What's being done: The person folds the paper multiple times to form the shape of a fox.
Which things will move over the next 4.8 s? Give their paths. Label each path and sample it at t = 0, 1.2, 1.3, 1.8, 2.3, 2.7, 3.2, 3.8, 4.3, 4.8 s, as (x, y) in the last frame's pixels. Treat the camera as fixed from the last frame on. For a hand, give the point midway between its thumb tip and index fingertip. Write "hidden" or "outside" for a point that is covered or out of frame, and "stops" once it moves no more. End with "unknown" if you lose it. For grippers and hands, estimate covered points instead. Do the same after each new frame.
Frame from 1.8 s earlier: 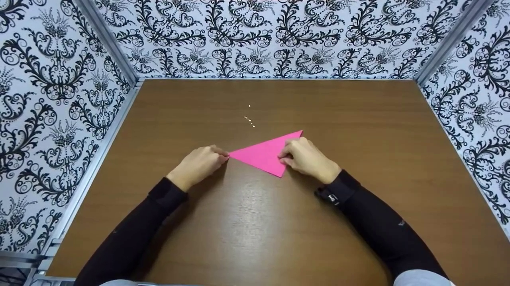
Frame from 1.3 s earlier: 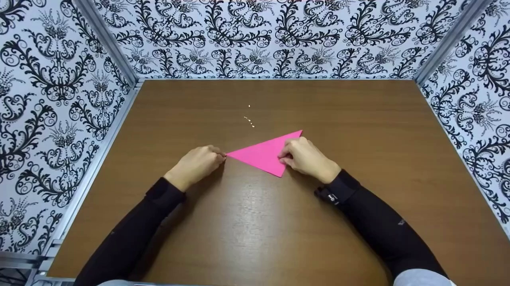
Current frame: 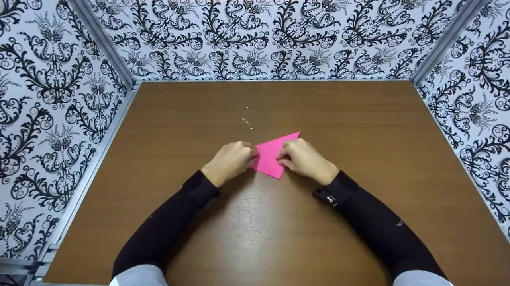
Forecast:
pink origami paper: (269, 156) (269, 156) (269, 156) (269, 156) (271, 155) (271, 155) (271, 154) (271, 153) (271, 148) (271, 138)
left hand: (257, 160) (260, 163) (259, 164) (258, 164) (259, 164) (259, 164) (259, 164) (258, 164) (254, 148) (261, 127)
right hand: (279, 163) (279, 161) (280, 158) (289, 138) (289, 140) (288, 138) (289, 138) (290, 137) (293, 133) (297, 125)

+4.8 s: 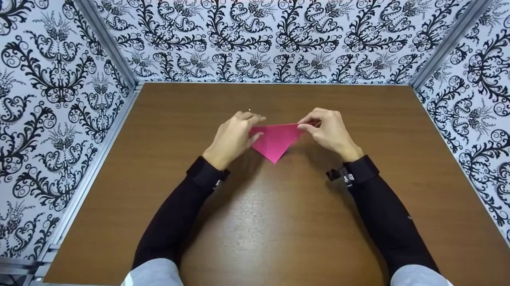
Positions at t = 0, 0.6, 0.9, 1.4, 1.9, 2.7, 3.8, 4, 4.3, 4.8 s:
pink origami paper: (275, 140) (276, 126) (275, 126) (276, 129) (278, 137) (277, 137) (264, 127) (266, 128) (271, 132) (274, 137)
left hand: (265, 129) (271, 121) (270, 122) (271, 126) (278, 132) (275, 132) (256, 123) (261, 126) (267, 131) (272, 133)
right hand: (300, 127) (301, 120) (302, 120) (298, 121) (285, 130) (289, 132) (311, 116) (307, 115) (293, 123) (284, 132)

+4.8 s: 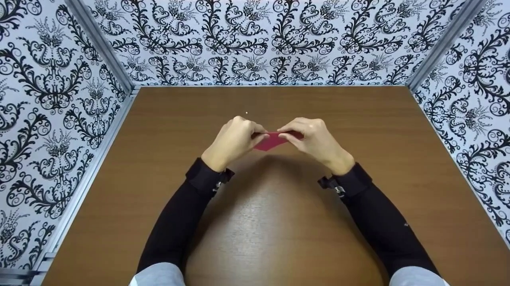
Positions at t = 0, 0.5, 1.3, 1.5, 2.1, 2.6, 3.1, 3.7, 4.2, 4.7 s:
pink origami paper: (271, 141) (275, 144) (275, 140) (278, 137) (289, 128) (283, 135) (277, 149) (274, 156) stops
left hand: (269, 137) (275, 138) (264, 133) (256, 128) (234, 116) (250, 118) (263, 135) (259, 145) (255, 147) (254, 145)
right hand: (281, 135) (282, 137) (290, 133) (294, 130) (306, 121) (299, 128) (291, 138) (288, 141) (287, 157) (287, 159)

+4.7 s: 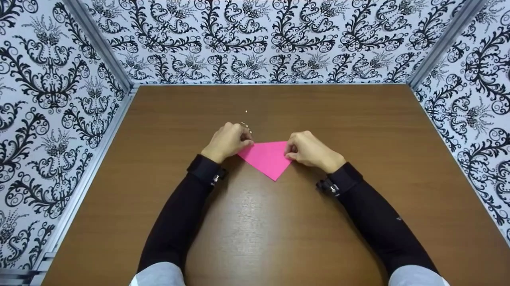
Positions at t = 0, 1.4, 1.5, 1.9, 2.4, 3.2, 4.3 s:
left hand: (254, 144) (260, 162) stops
right hand: (287, 158) (281, 162) (278, 166) (275, 180) (275, 180) (276, 179) (275, 171)

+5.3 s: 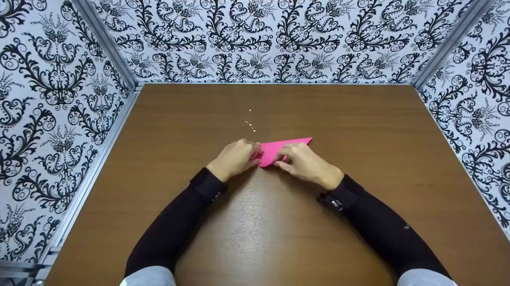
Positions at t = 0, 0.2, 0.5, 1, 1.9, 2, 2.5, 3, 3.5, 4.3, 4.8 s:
right hand: (276, 166) (276, 164) (276, 160) (274, 151) (274, 148) stops

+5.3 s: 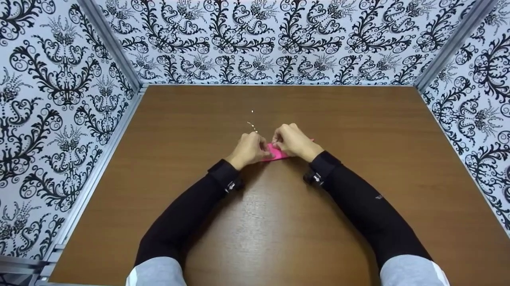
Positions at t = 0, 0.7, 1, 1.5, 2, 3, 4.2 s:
left hand: (271, 157) (270, 159) (265, 161) (256, 162) (256, 158) (268, 163) (267, 162)

